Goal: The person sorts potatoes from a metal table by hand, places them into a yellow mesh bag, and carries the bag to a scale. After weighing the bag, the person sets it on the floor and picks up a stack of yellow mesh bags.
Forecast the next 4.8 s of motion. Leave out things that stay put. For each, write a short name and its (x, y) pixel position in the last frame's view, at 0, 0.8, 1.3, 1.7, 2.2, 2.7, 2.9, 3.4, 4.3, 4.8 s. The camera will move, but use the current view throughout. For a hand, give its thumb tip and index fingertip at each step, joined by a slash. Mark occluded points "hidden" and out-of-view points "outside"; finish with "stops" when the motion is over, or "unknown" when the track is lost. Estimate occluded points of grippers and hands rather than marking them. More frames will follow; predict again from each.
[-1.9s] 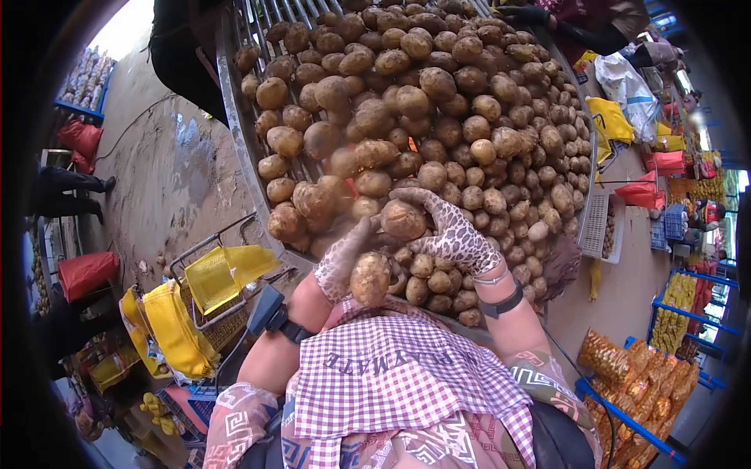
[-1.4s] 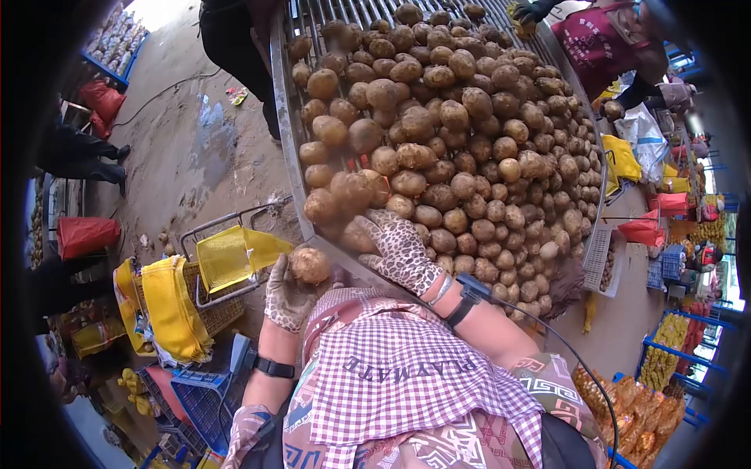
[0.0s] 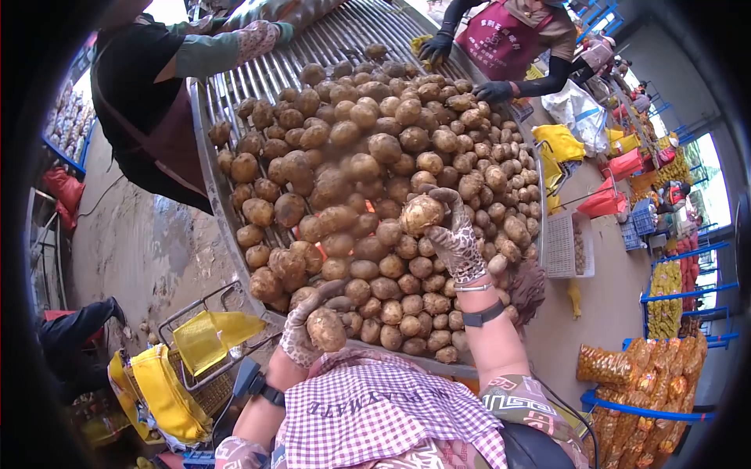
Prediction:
brown potato: (326, 329) (252, 372) (227, 377) hidden hidden hidden hidden hidden hidden hidden
brown potato: (422, 213) (245, 328) (206, 348) hidden hidden hidden hidden hidden hidden hidden
brown potato: hidden hidden hidden hidden (424, 181) (393, 219) (338, 280) (335, 272) (231, 348) hidden
brown potato: hidden hidden hidden hidden (420, 163) (420, 163) (420, 163) (382, 143) (207, 351) hidden
left hand: (307, 291)/(338, 285) (251, 353)/(233, 306) (201, 356)/(205, 339) (191, 339)/(202, 335) (265, 293)/(289, 289) (336, 245)/(360, 243) (322, 252)/(347, 252) (318, 277)/(332, 250) (220, 349)/(226, 321) (190, 350)/(198, 345)
right hand: (426, 231)/(432, 193) (256, 345)/(248, 300) (263, 348)/(250, 308) (350, 292)/(348, 263) (412, 187)/(445, 172) (402, 237)/(400, 204) (387, 222)/(392, 197) (379, 168)/(386, 132) (253, 347)/(245, 297) (216, 360)/(207, 330)

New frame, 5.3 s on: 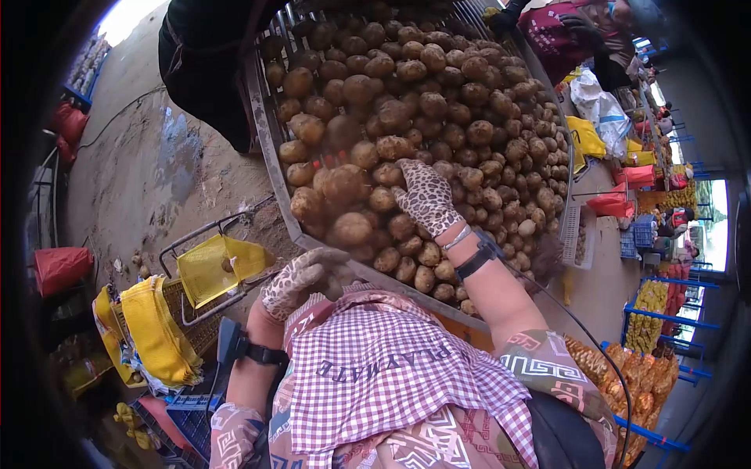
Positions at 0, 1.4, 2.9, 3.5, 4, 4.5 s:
brown potato: (390, 175) (357, 246) (211, 299) hidden hidden hidden
brown potato: (394, 148) (387, 164) (200, 272) hidden hidden hidden
brown potato: hidden (306, 128) (306, 128) (306, 128) (298, 125) (297, 164)
left hand: (310, 264)/(339, 253) (340, 198)/(370, 191) (189, 289)/(203, 282) (243, 270)/(270, 260) (270, 231)/(291, 209) (291, 161)/(292, 142)
right hand: (399, 185)/(404, 159) (382, 179)/(386, 143) (201, 286)/(202, 265) (344, 137)/(357, 114) (307, 137)/(296, 120) (328, 140)/(324, 91)

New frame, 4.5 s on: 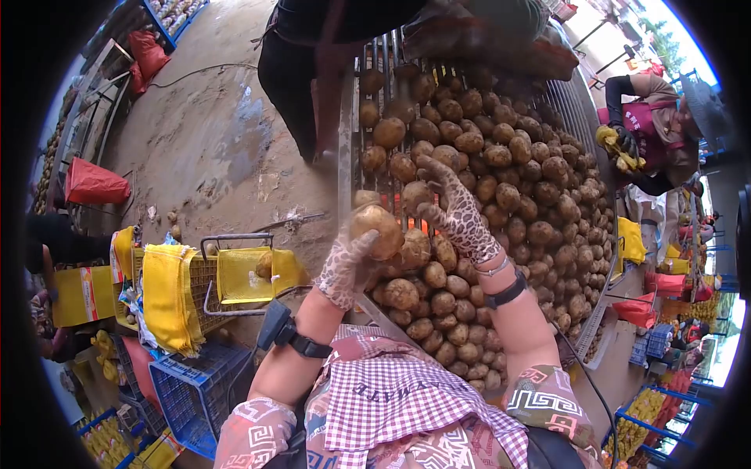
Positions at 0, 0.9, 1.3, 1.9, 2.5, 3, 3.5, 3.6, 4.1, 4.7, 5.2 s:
brown potato: (375, 231) (349, 302) (251, 286) hidden hidden hidden hidden hidden hidden hidden hidden
brown potato: (417, 197) (361, 270) (255, 265) hidden hidden hidden hidden hidden hidden hidden hidden
brown potato: hidden (406, 203) (406, 203) (428, 198) (441, 251) (442, 278) (303, 311) (260, 298) hidden hidden hidden
brown potato: hidden hidden hidden hidden hidden (515, 205) (316, 267) (262, 260) hidden hidden hidden
brown potato: hidden hidden hidden hidden hidden hidden hidden hidden (447, 203) (361, 215) (376, 208)
left hand: (374, 234)/(376, 206) (326, 257)/(362, 256) (231, 264)/(247, 262) (358, 305)/(381, 309) (400, 221)/(426, 224) (416, 231)/(440, 248) (283, 260)/(324, 252) (240, 259)/(272, 249) (235, 263)/(249, 262) (334, 194)/(363, 192) (363, 194)/(371, 182)
right hand: (411, 220)/(419, 164) (376, 292)/(369, 236) (453, 277)/(461, 257) (432, 215)/(427, 193) (449, 256)/(463, 198) (526, 202)/(512, 193) (436, 282)/(441, 258) (442, 278)/(444, 261) (435, 216)/(442, 193) (380, 206)/(387, 172) (428, 181)/(439, 156)

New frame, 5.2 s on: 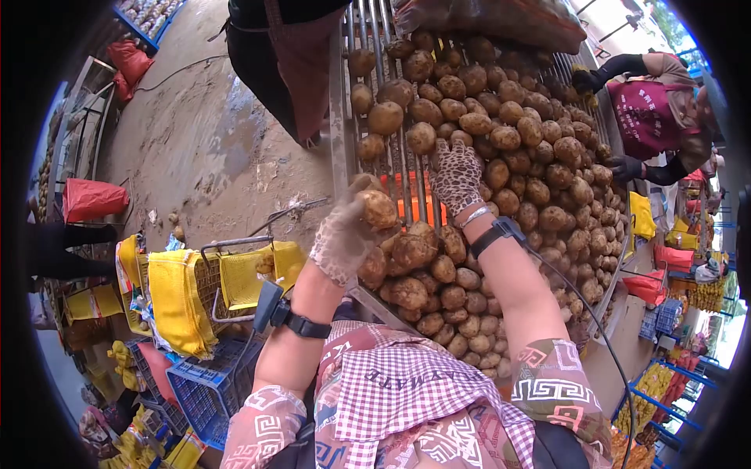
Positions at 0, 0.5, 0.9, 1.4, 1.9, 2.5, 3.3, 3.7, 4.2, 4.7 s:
brown potato: (375, 210) (382, 234) (370, 232) (334, 262) (252, 305) (258, 317) hidden hidden hidden hidden
brown potato: (452, 147) (403, 199) (371, 191) (323, 220) (234, 282) hidden hidden hidden hidden hidden
brown potato: (421, 138) (421, 138) (409, 136) (359, 230) (253, 283) hidden hidden hidden hidden hidden
brown potato: hidden hidden hidden hidden hidden hidden hidden hidden (531, 241) (528, 265)
left hand: (360, 198)/(368, 180) (375, 186)/(404, 187) (344, 183)/(388, 181) (289, 216)/(339, 205) (216, 284)/(239, 270) (230, 310)/(259, 298) (397, 333)/(416, 311) (430, 299)/(446, 267) (476, 275)/(489, 256) (488, 274)/(498, 257)
right hand: (432, 169)/(443, 140) (423, 187)/(416, 165) (413, 155)/(418, 120) (363, 254)/(363, 205) (288, 321)/(271, 281) (257, 341)/(245, 300) (442, 332)/(441, 323) (507, 316)/(514, 305) (539, 248)/(542, 234) (524, 292)/(536, 277)

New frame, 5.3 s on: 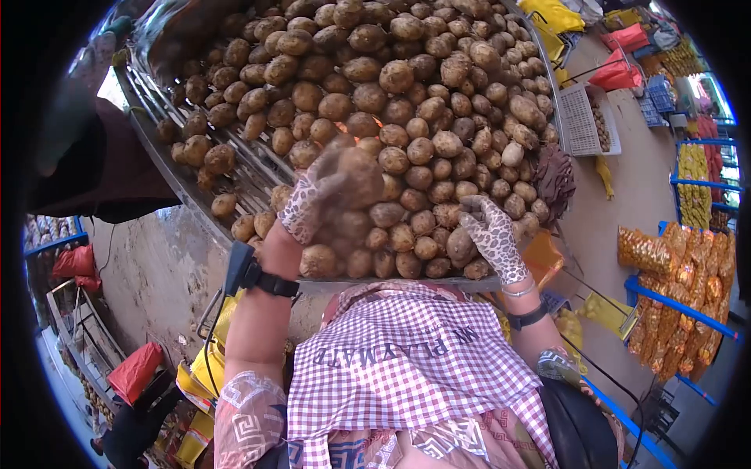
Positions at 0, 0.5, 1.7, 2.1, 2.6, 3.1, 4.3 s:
brown potato: hidden (379, 231) (320, 254) (327, 224) (321, 297) (247, 369) hidden
brown potato: hidden hidden (391, 81) (341, 170) (305, 246) (225, 349) hidden
brown potato: hidden hidden hidden hidden (367, 96) (222, 302) hidden
left hand: (352, 179)/(348, 147) (251, 176)/(239, 146) (295, 210)/(315, 214) (302, 177)/(341, 161) (279, 253)/(312, 231) (214, 356)/(224, 337) (238, 343)/(233, 344)
right hand: (460, 217)/(462, 199) (391, 204)/(370, 204) (398, 87)/(381, 62) (351, 141)/(342, 115) (361, 108)/(352, 83) (227, 309)/(208, 277) (354, 69)/(387, 64)

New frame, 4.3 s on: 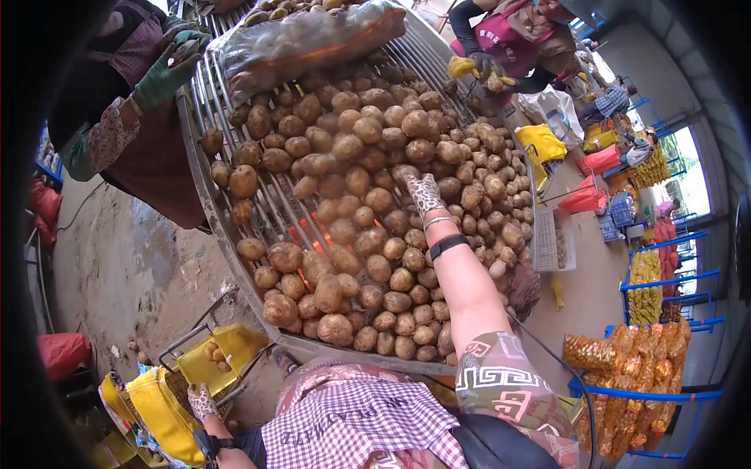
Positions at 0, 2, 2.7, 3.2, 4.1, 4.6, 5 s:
yellow mesh bag: (219, 356) (225, 350) (229, 357) (221, 344) (216, 345) (214, 358) (191, 373)
metal bag stand: (190, 334) (197, 326) (198, 336) (178, 339) (145, 339) (157, 339) (136, 355)
left hand: (201, 384)/(192, 383) (200, 365)/(203, 366) (204, 373)/(208, 371) (193, 363)/(201, 364) (144, 346)/(144, 338) (154, 343)/(157, 342) (152, 366)/(142, 341)
right hand: (402, 173)/(423, 176) (210, 408)/(202, 400) (203, 395)/(206, 395) (212, 435)/(227, 431) (202, 372)/(204, 373) (203, 382)/(203, 381) (168, 402)/(175, 402)

